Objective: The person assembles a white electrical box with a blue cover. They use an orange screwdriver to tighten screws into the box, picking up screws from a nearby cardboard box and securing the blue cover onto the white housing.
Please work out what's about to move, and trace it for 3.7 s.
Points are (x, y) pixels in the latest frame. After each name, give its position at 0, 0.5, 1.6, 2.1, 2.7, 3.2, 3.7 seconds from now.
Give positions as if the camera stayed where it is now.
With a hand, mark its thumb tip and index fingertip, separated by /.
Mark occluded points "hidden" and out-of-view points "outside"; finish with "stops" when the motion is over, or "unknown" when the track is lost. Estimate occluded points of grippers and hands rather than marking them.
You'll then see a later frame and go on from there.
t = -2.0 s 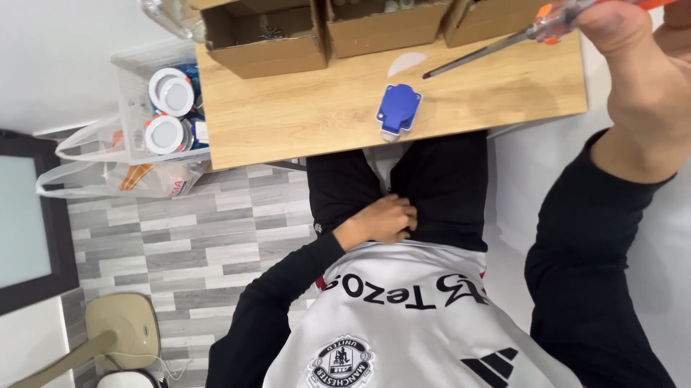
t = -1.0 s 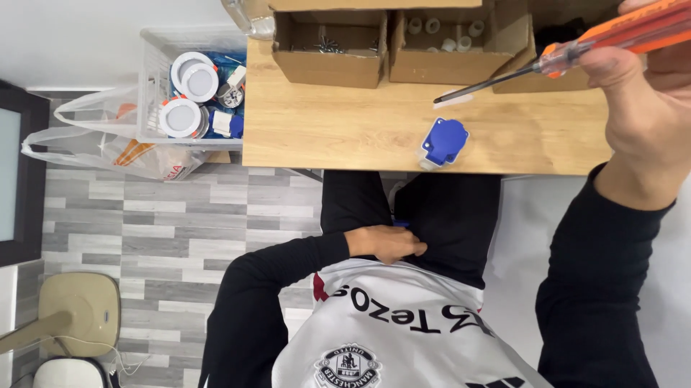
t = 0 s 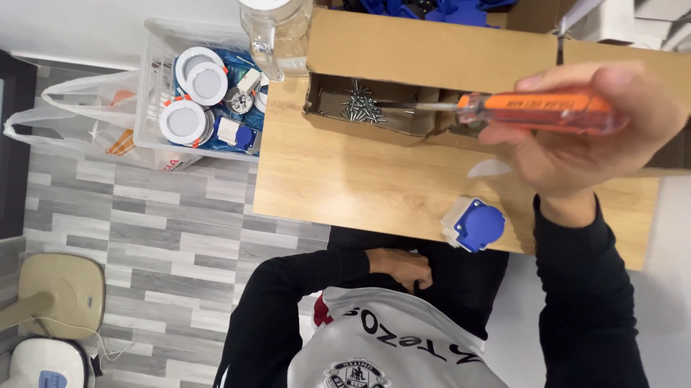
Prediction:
orange-handled screwdriver: (484, 109) (447, 113) (425, 112) (596, 223) (539, 287) (531, 282) (539, 290)
small metal screw: hidden hidden hidden (425, 155) (404, 238) (405, 252) (412, 261)
left hand: (409, 292)/(413, 287) (411, 289)/(419, 288) (431, 289)/(430, 273) (405, 263)/(405, 253) (397, 261)/(401, 230) (394, 253)/(400, 250) (407, 260)/(408, 260)
right hand: (490, 118)/(617, 85) (445, 142)/(521, 114) (427, 130)/(454, 130) (629, 248)/outside (579, 327)/(640, 320) (575, 306)/(621, 306) (586, 315)/(597, 298)

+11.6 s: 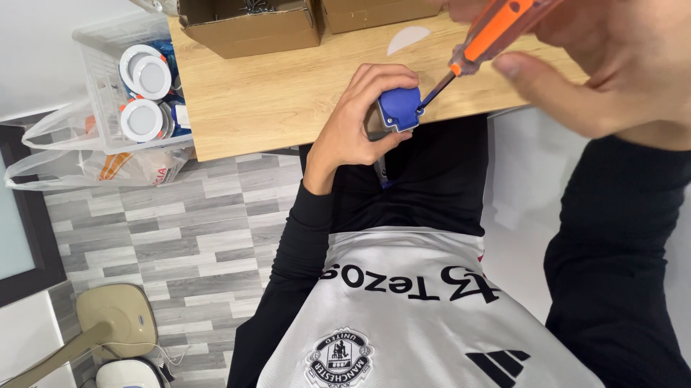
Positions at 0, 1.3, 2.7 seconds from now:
orange-handled screwdriver: (471, 54) (550, 16) (458, 71)
white electrical box with blue cover: (396, 110) (392, 107) (377, 87)
left hand: (414, 134)/(417, 87) (398, 129)/(412, 80) (397, 106)/(368, 64)
right hand: (493, 62)/(491, 22) outside (473, 78)/(490, 63)

